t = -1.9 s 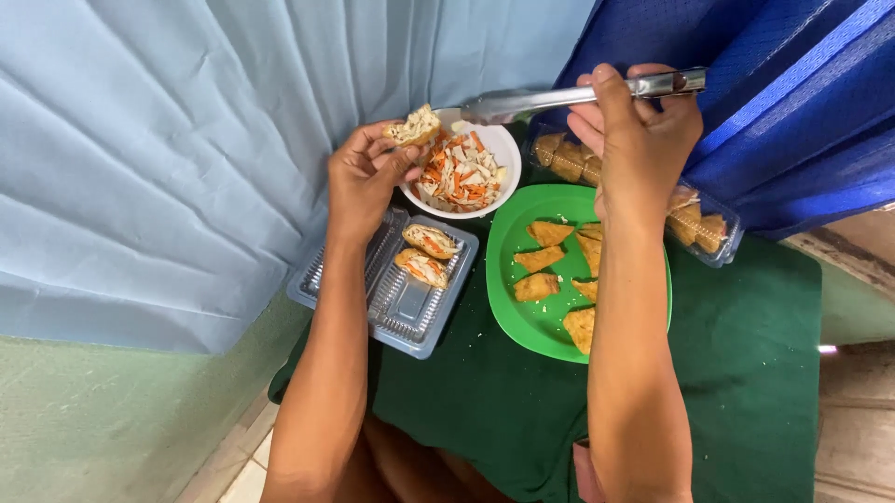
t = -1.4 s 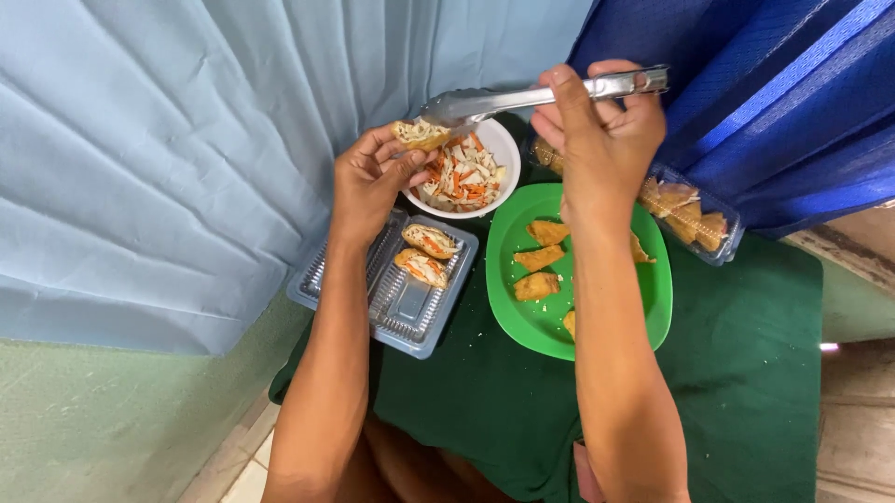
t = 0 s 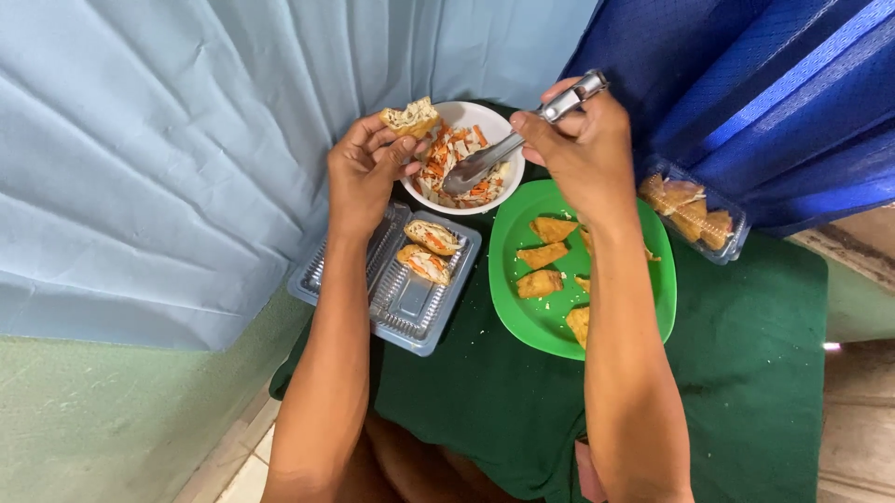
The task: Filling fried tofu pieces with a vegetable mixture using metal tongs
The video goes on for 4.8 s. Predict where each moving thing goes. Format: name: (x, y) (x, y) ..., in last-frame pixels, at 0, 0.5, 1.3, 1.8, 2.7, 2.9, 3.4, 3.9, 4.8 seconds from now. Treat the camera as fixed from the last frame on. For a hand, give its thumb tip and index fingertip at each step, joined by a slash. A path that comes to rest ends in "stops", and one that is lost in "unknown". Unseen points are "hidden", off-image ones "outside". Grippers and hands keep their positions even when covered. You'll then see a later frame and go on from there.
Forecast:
metal tongs: (523, 133) (573, 102) (560, 103) (555, 108) (561, 104) (563, 100) (547, 111) (574, 101) (566, 100)
stuffed fried tofu piece: (410, 119) (442, 149) (441, 152) (447, 155) (442, 149) (435, 145) (419, 128) (424, 134) (449, 152)
left hand: (408, 142)/(400, 116) (429, 168)/(429, 144) (432, 173)/(436, 139) (429, 170)/(431, 136) (427, 167)/(429, 139) (422, 164)/(419, 137) (412, 149)/(401, 127) (412, 153)/(406, 125) (430, 169)/(434, 138)
right hand: (518, 126)/(542, 102) (577, 93)/(618, 61) (564, 96)/(604, 67) (556, 103)/(599, 70) (566, 97)/(608, 65) (574, 92)/(616, 62) (539, 106)/(573, 90) (577, 94)/(614, 73) (566, 103)/(615, 66)

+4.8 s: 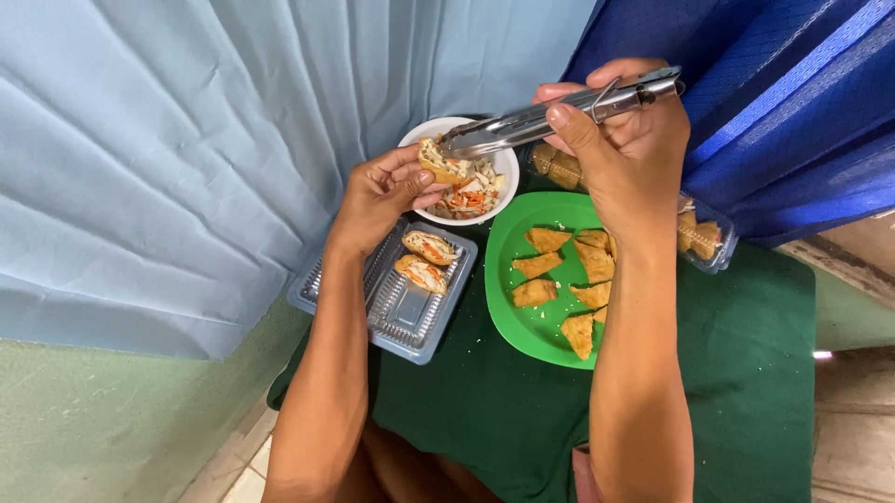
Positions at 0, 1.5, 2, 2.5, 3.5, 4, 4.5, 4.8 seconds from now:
metal tongs: (557, 115) (554, 115) (559, 113) (556, 117) (513, 131) (505, 132) (573, 100) (538, 110)
stuffed fried tofu piece: (445, 163) (438, 160) (436, 159) (436, 159) (401, 128) (401, 128) (407, 132) (407, 137)
left hand: (426, 179)/(430, 149) (421, 176)/(423, 148) (420, 176)/(420, 150) (419, 176)/(421, 152) (396, 151)/(381, 132) (398, 150)/(383, 131) (408, 165)/(389, 139) (410, 169)/(390, 142)
right hand: (556, 117)/(603, 83) (558, 110)/(602, 79) (565, 105)/(609, 78) (561, 112)/(604, 80) (505, 133)/(535, 100) (499, 134)/(525, 104) (614, 84)/(625, 88) (570, 96)/(582, 97)

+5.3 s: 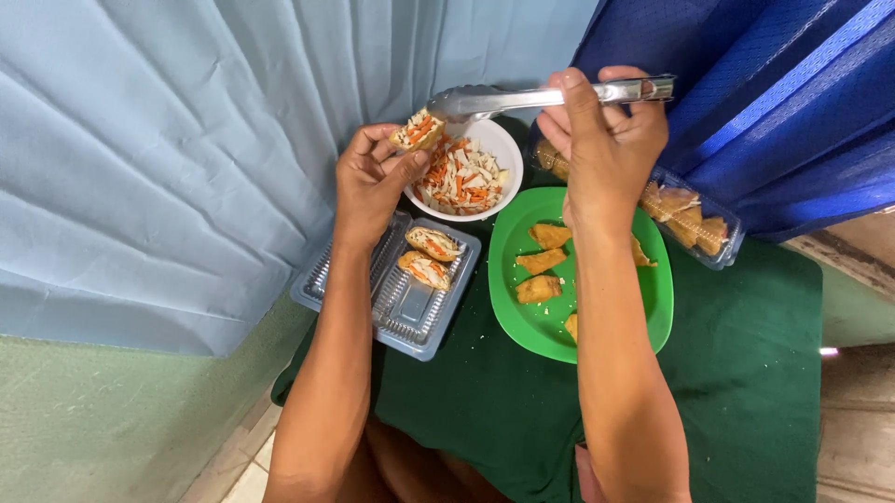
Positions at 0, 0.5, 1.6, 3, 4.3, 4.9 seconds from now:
metal tongs: (548, 98) (548, 104) (525, 116) (563, 94) (536, 112) (578, 126)
stuffed fried tofu piece: (418, 133) (431, 145) (430, 144) (425, 134) (425, 143) (416, 132)
right hand: (574, 82)/(604, 77) (569, 87)/(599, 72) (562, 87)/(581, 94) (603, 76)/(618, 78) (572, 89)/(588, 89) (587, 103)/(614, 96)

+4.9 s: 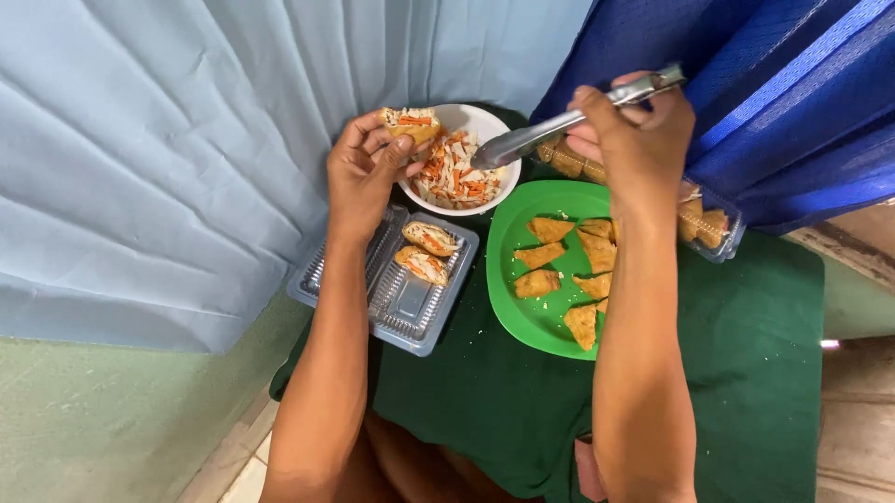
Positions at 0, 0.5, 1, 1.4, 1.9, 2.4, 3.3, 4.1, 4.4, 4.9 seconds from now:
metal tongs: (575, 117) (532, 126) (529, 125) (527, 127) (594, 101) (576, 98) (562, 97) (531, 107) (519, 110) (520, 111)
stuffed fried tofu piece: (411, 124) (411, 124) (408, 123) (409, 125) (429, 138) (456, 163) (446, 152) (437, 147) stops
left hand: (405, 143)/(390, 117) (404, 140)/(390, 117) (402, 141)/(389, 116) (403, 140)/(390, 117) (416, 156)/(413, 122) (438, 178)/(445, 135) (432, 167)/(435, 128) (427, 155)/(418, 124) (426, 153)/(421, 125) (426, 155)/(422, 132)
right hand: (584, 93)/(611, 85) (526, 111)/(557, 100) (521, 112)/(552, 103) (518, 114)/(546, 104) (610, 75)/(646, 62) (585, 79)/(632, 52) (586, 73)/(619, 56) (573, 71)/(592, 76) (561, 82)/(576, 91) (551, 80)/(580, 83)

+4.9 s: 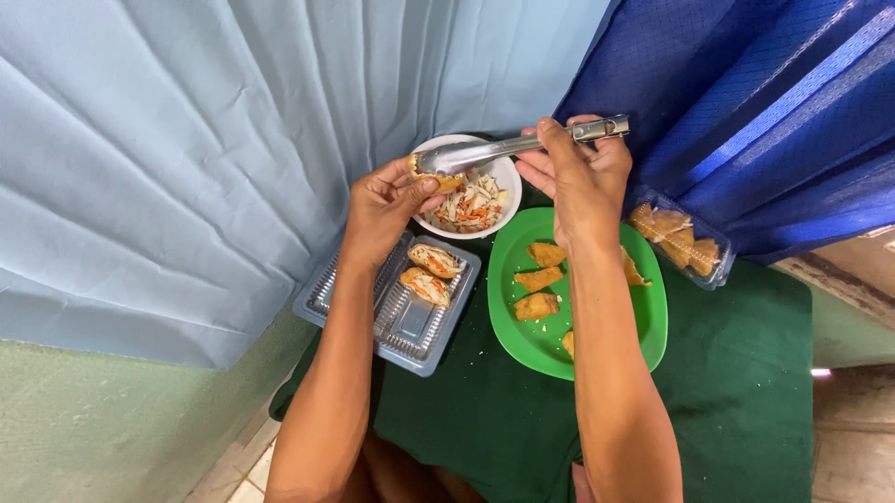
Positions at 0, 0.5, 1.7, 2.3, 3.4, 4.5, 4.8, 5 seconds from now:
metal tongs: (520, 144) (519, 142) (526, 168) (508, 162) (507, 163) (517, 168) (504, 168) (528, 154)
stuffed fried tofu piece: (436, 176) (432, 175) (413, 158) stops
left hand: (432, 183)/(429, 161) (431, 180)/(427, 159) (418, 171)/(413, 149) (412, 166)/(407, 145) stops
right hand: (549, 117)/(575, 120) (547, 115)/(572, 119) (517, 160)/(543, 143) (493, 162)/(518, 140) (498, 156)/(523, 152) (525, 143)/(545, 150) (505, 152)/(525, 151) (520, 143)/(544, 141)

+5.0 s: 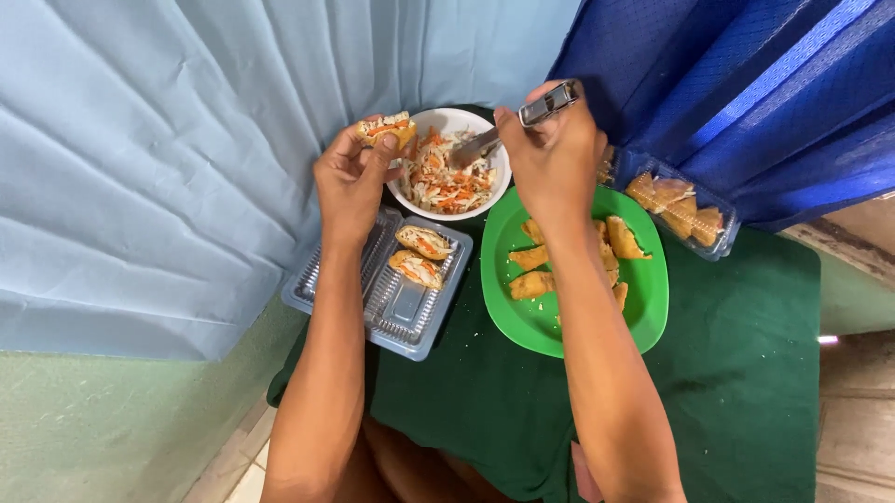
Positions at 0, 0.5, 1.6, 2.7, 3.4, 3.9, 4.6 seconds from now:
metal tongs: (513, 124) (498, 128) (515, 125) (500, 139) (456, 156) (509, 142) (467, 139)
right hand: (505, 112)/(529, 108) (494, 115)/(523, 106) (499, 123)/(527, 103) (502, 120)/(524, 126) (441, 157)/(462, 139) (498, 133)/(526, 130) (457, 142)/(476, 122)

